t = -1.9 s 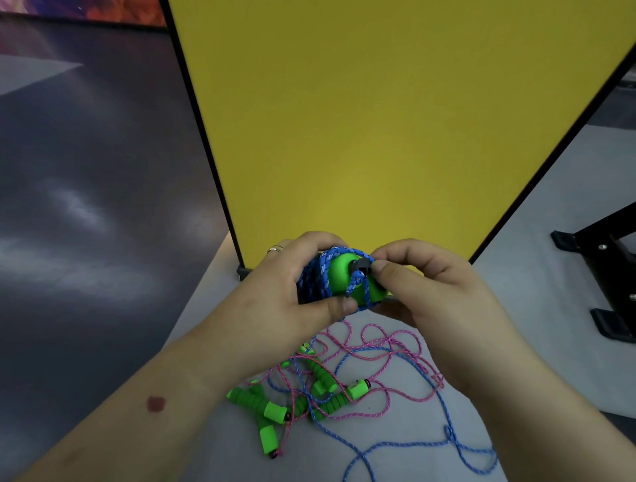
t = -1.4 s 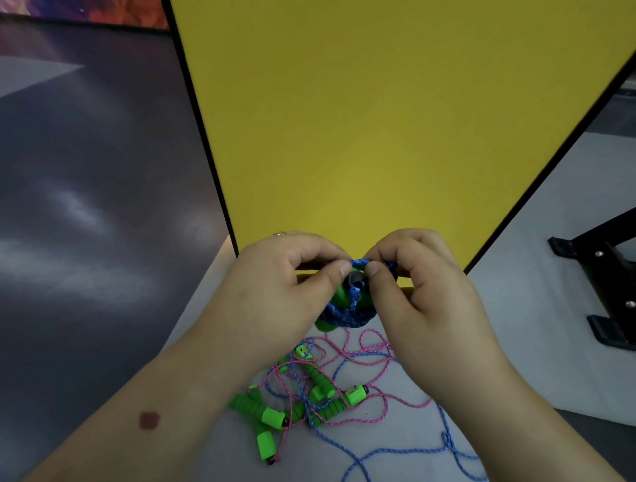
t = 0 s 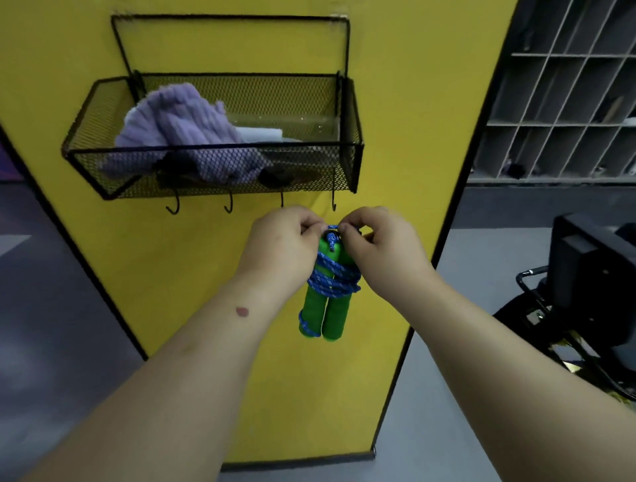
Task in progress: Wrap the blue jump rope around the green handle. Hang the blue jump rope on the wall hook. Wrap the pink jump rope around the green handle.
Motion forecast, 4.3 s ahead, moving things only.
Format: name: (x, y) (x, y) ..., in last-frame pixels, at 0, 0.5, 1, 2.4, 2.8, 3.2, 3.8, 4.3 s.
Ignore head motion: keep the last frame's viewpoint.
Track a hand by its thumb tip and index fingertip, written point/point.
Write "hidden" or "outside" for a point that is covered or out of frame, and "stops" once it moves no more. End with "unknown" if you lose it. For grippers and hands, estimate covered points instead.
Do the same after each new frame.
blue jump rope with green handles: (330, 282) (333, 253) (332, 251) hidden hidden hidden hidden hidden
left hand: (320, 221)/(326, 232) (310, 192)/(316, 210) (312, 202)/(316, 196) outside outside outside outside outside
right hand: (343, 222)/(337, 230) (340, 200)/(342, 210) (345, 212)/(338, 203) outside outside outside outside outside

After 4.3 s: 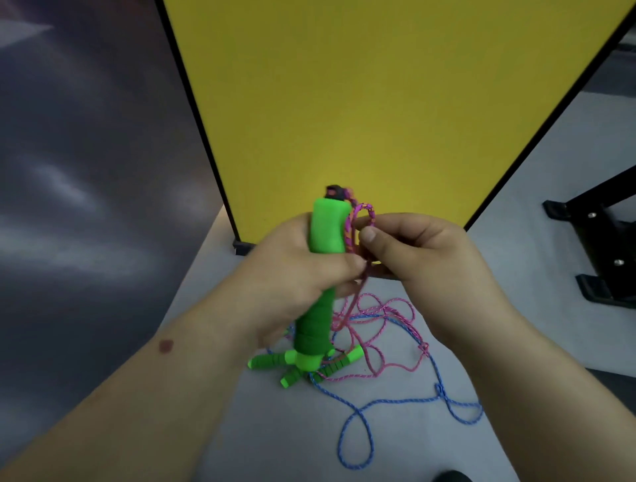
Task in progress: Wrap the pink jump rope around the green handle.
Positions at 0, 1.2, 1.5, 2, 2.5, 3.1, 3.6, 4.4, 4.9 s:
pink jump rope with green handles: (322, 283) (231, 213) (263, 222) (294, 281) (307, 259) (297, 249) (293, 244) (298, 256) (302, 261)
left hand: (366, 265)/(358, 237) (253, 165)/(231, 142) (292, 186)/(284, 151) (338, 255)/(332, 237) (343, 227)/(331, 208) (334, 216)/(318, 196) (327, 208)/(310, 191) (339, 223)/(327, 199) (346, 227)/(330, 199)
right hand: (363, 232)/(351, 231) (391, 235)/(374, 238) (341, 258)/(335, 209) (352, 218)/(330, 230) (351, 219)/(339, 252) (342, 245)/(330, 266) (340, 246)/(330, 265) (355, 229)/(343, 239) (356, 224)/(342, 233)

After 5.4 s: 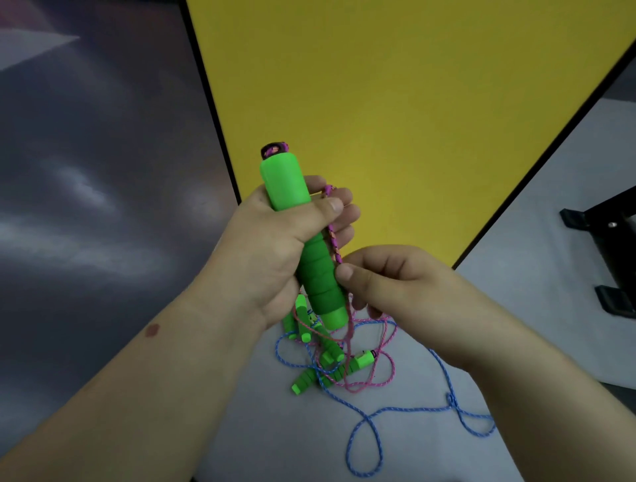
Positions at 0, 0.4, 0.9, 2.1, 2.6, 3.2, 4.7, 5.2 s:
pink jump rope with green handles: (309, 244) (334, 269) (339, 273) (306, 246) (304, 236) (313, 249) (301, 239) (305, 244)
left hand: (338, 206)/(325, 188) (387, 246)/(369, 204) (389, 257)/(379, 221) (344, 210)/(321, 179) (337, 199)/(316, 159) (356, 221)/(334, 170) (341, 202)/(313, 171) (346, 206)/(323, 170)
right hand: (337, 271)/(334, 289) (373, 218)/(357, 237) (377, 222)/(359, 237) (359, 251)/(347, 259) (350, 253)/(341, 263) (377, 217)/(362, 230) (350, 261)/(340, 269) (354, 261)/(345, 272)

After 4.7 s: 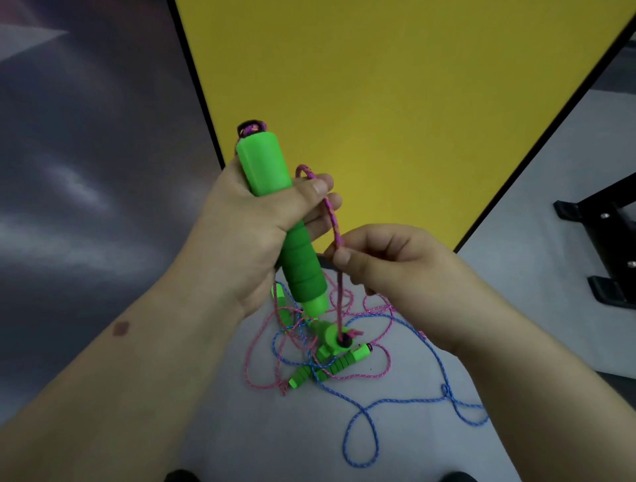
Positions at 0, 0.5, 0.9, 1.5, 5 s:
pink jump rope with green handles: (290, 231) (294, 236) (334, 268) (300, 257) (288, 227)
left hand: (330, 193)/(301, 162) (335, 197)/(310, 161) (385, 253)/(372, 196) (341, 239)/(334, 196) (306, 289)/(310, 250)
right hand: (340, 253)/(331, 261) (344, 252)/(335, 264) (370, 212)/(356, 221) (361, 221)/(356, 202) (364, 229)/(353, 251)

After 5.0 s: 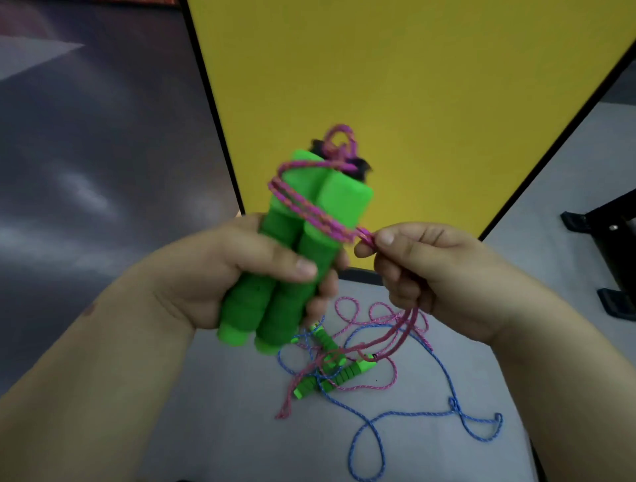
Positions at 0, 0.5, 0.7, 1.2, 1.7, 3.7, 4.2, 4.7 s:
pink jump rope with green handles: (301, 238) (318, 331) (339, 305) (304, 255) (327, 256) hidden hidden (304, 237)
left hand: (320, 301)/(322, 261) (298, 375)/(303, 365) (322, 369)/(358, 360) (302, 288)/(295, 281) (329, 311)/(364, 299) unknown
right hand: (376, 241)/(365, 263) (354, 262)/(363, 275) (363, 262)/(379, 280) (363, 252)/(345, 277) (352, 255)/(364, 278) (415, 192)/(362, 185) unknown

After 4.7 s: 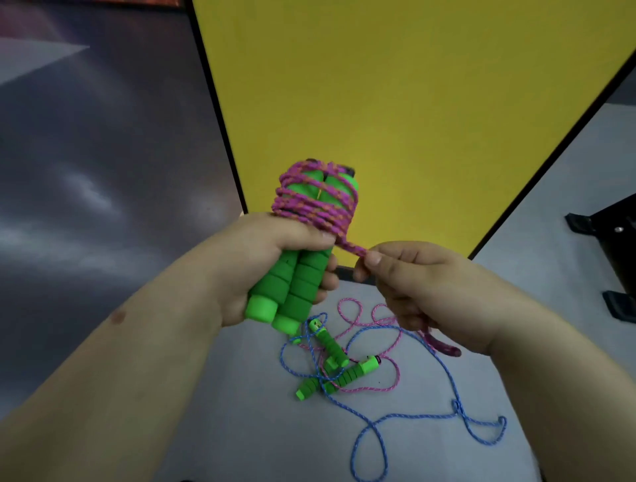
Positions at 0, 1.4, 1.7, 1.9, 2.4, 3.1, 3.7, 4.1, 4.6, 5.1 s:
pink jump rope with green handles: (308, 238) (353, 229) (358, 224) (320, 214) (352, 260) (369, 211) (351, 189) (353, 188) (340, 184) (316, 173)
left hand: (332, 248)/(332, 260) (347, 242)/(358, 236) (343, 237)/(353, 236) (329, 233)/(331, 231) (323, 298)/(333, 261) (349, 247)/(358, 224) (353, 235)/(361, 206) (357, 232)/(368, 204) (346, 221)/(358, 208) (333, 222)/(331, 196)
right hand: (368, 257)/(359, 285) (436, 245)/(408, 194) (360, 263)/(371, 274) (369, 245)/(363, 272) (370, 272)/(365, 266) (376, 247)/(368, 254) (373, 265)/(368, 263) (383, 282)/(372, 268) (362, 294)/(363, 273) (343, 270)/(372, 230)

